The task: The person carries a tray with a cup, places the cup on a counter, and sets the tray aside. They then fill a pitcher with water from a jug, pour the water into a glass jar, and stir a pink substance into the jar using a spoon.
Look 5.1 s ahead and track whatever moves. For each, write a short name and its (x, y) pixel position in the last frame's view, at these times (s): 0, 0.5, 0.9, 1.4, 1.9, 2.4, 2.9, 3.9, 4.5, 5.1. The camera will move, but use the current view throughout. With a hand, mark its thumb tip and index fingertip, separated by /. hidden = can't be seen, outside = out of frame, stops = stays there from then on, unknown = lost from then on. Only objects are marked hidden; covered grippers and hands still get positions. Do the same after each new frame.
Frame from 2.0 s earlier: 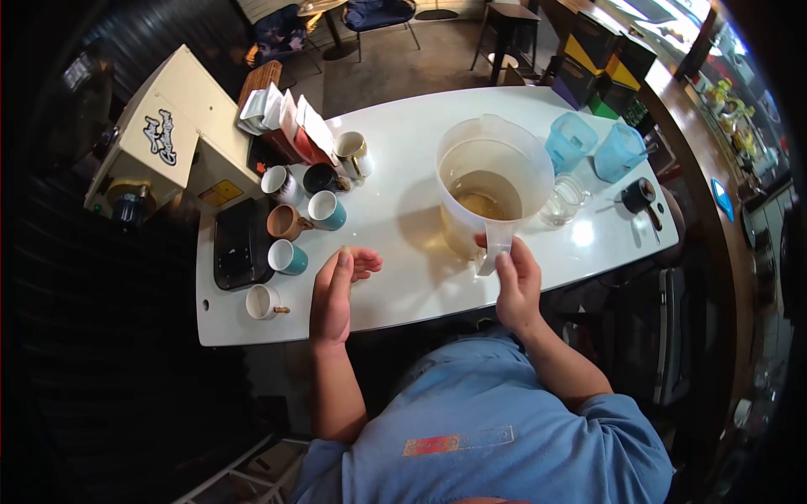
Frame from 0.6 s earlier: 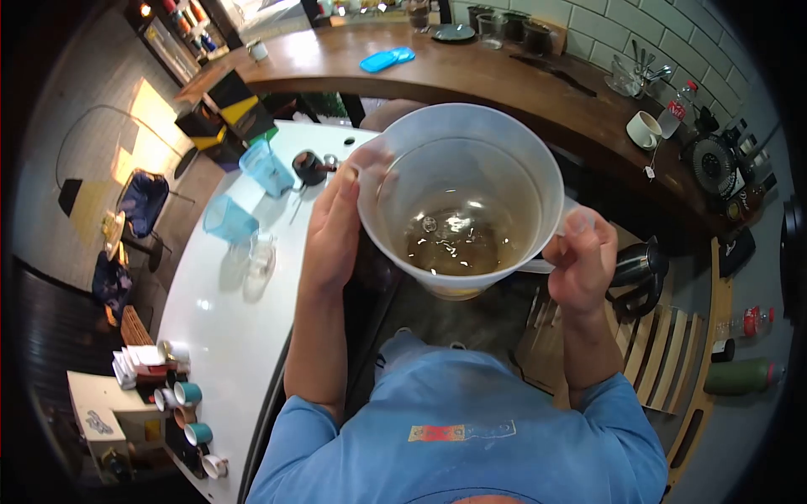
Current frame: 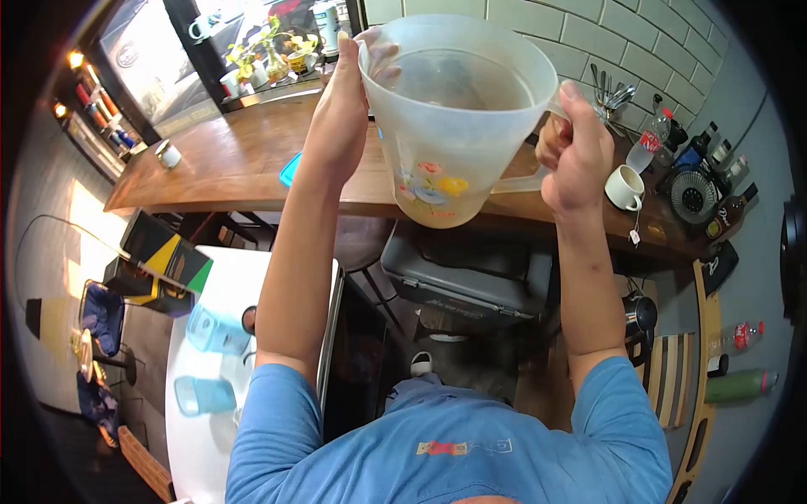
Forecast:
translucent plastic pitcher with flower print: (451, 126) (431, 95) (437, 97) (431, 101) stops
long metal spoon: (211, 323) (211, 323) (211, 323) (211, 323) (211, 323) (211, 323) (211, 323) (211, 323) (208, 328) (198, 306)
left hand: (343, 35)/(381, 34) (364, 37)/(385, 36) (383, 37)/(393, 38) (399, 61)/(374, 62) (445, 276)/(437, 246) (377, 448)/(360, 430) (286, 488)/(275, 476) (259, 435)/(229, 432) (253, 419)/(231, 427) (254, 412)/(228, 419)
right hand: (565, 84)/(567, 129) (482, 48)/(485, 70) (486, 45)/(486, 60) (520, 123)/(523, 121) (582, 290)/(580, 285) (508, 365)/(505, 359) (374, 399)/(372, 393) (203, 317)/(208, 297) (193, 318)/(204, 316) (189, 269)/(197, 277)

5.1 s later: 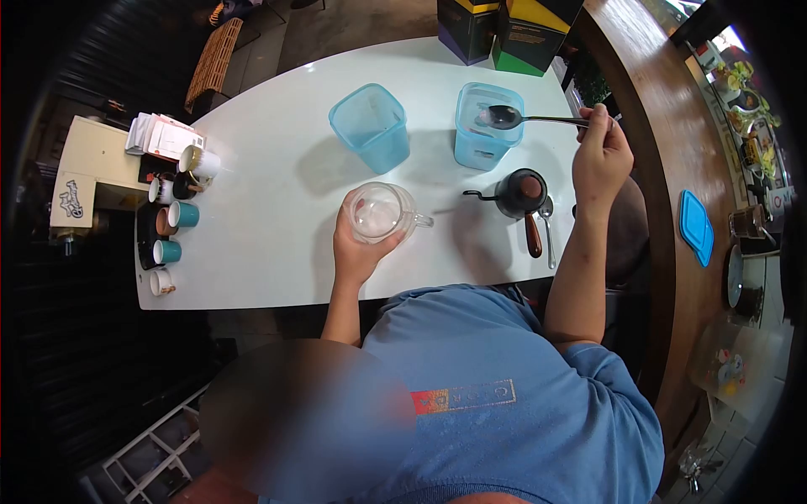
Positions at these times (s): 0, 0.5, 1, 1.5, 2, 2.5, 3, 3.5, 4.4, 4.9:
clear glass cup with handle: (380, 213) (398, 206) (414, 213) (418, 202) (418, 196) (416, 195) (413, 198) stops
long metal spoon: (540, 118) (497, 171) (537, 130) (505, 129) (501, 126) (500, 127) (499, 127) (512, 123) (474, 201) (516, 120)
left hand: (401, 230)/(365, 188) (421, 225)/(388, 180) (426, 238)/(406, 184) (427, 229)/(416, 176) (426, 223)/(419, 170) (415, 223)/(406, 166) (412, 225)/(399, 171) (392, 231)/(373, 198) (418, 235)/(429, 248) (402, 236)/(409, 250)
right hand: (599, 105)/(581, 109) (593, 193)/(566, 179) (607, 155)/(590, 140) (529, 107)/(527, 110) (515, 101)/(516, 106) (511, 101)/(516, 108) (503, 106)/(509, 109) (538, 99)/(537, 108) (521, 236)/(516, 224) (549, 109)/(545, 106)

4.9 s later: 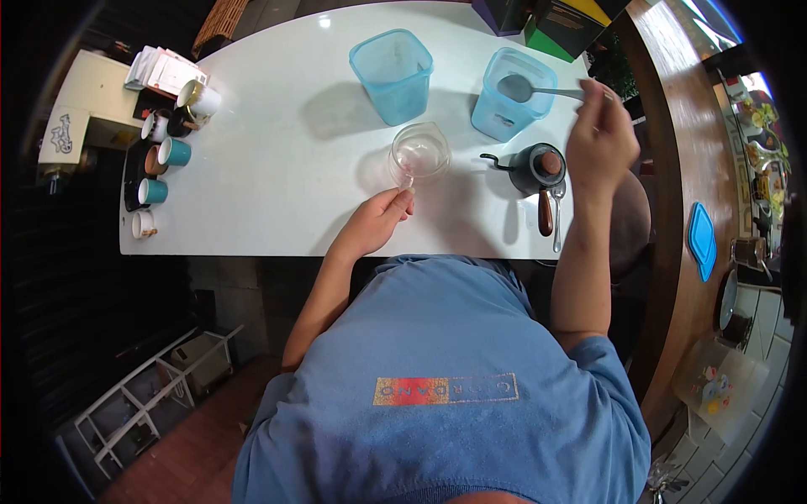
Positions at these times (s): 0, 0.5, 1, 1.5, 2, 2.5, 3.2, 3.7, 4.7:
clear glass cup with handle: (420, 152) (419, 155) (419, 157) (419, 158) (422, 166) (424, 175) (439, 189) stops
long metal spoon: (550, 91) (524, 92) (551, 96) (584, 112) (526, 169) (536, 106) (543, 110) stops
right hand: (589, 84)/(584, 81) (539, 71)/(539, 83) (598, 85)/(586, 90) (644, 121)/(620, 114) (568, 197)/(564, 179) (569, 95)/(564, 93) (555, 196)/(550, 200) (559, 203)/(539, 210) (553, 203)/(533, 207)

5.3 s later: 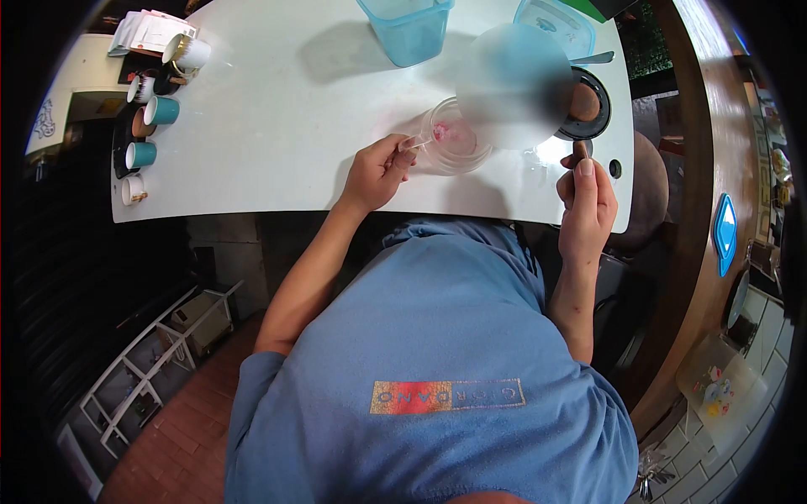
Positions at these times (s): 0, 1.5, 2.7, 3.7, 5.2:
small black gooseneck kettle with wooden handle: (571, 103) (565, 96) (578, 112) (576, 108) (585, 141)
left hand: (412, 147)/(416, 145) (415, 148)/(410, 152) (420, 159)/(404, 167) (431, 178)/(418, 182) (429, 168)/(425, 180)
right hand: (585, 158)/(563, 159) (577, 148)/(555, 145) (589, 167)/(566, 165) (584, 164)/(563, 161) (600, 182)/(575, 182)

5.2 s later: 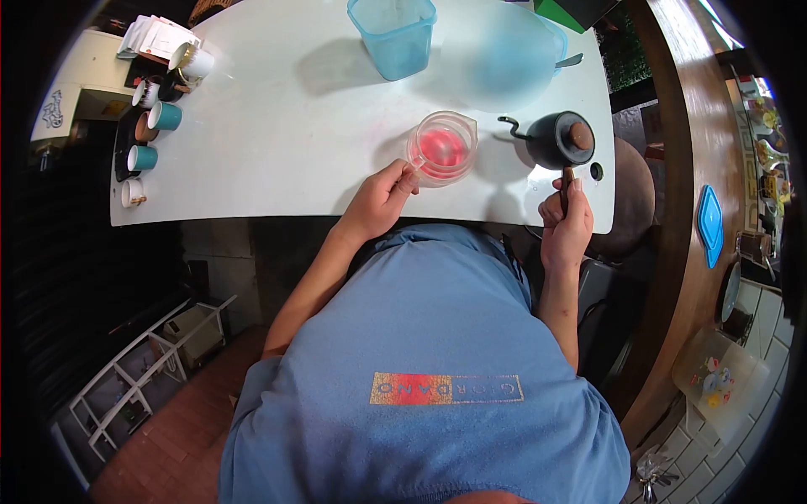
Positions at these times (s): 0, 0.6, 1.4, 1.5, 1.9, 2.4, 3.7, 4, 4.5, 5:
small metal spoon: hidden (569, 162) (576, 181) (591, 179) (516, 142) (455, 132) (446, 136) (446, 136) (447, 143) (452, 136)
left hand: (415, 171)/(411, 184) (412, 167)/(414, 166) (407, 164)/(409, 160) (407, 163)/(408, 161) (408, 164)/(410, 166) (405, 168)/(414, 162) (409, 169)/(414, 168) stops
right hand: (578, 179)/(554, 181) (560, 169)/(540, 167) (581, 202)/(581, 211) (610, 198)/(609, 201) (556, 148)/(546, 142) (463, 144)/(458, 128) (459, 139)/(451, 131) (460, 139)/(450, 131) (461, 144)/(453, 137) (467, 139)/(459, 132)

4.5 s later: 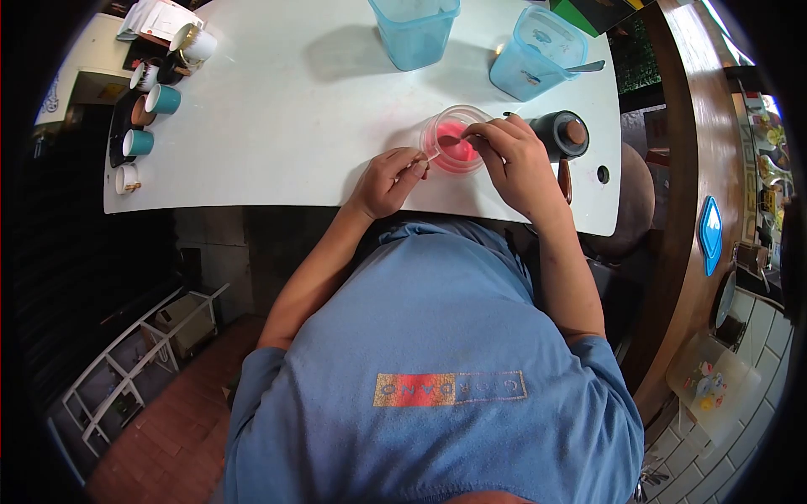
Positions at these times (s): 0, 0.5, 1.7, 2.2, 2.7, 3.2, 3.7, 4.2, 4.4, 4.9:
right hand: (480, 141)/(471, 133) (486, 137)/(478, 128) (478, 132)/(473, 124) (475, 136)/(469, 129) (474, 136)/(468, 126) (476, 142)/(467, 131) (469, 141)/(464, 130) (484, 120)/(482, 116) (478, 121)/(477, 112) (494, 111)/(498, 86)

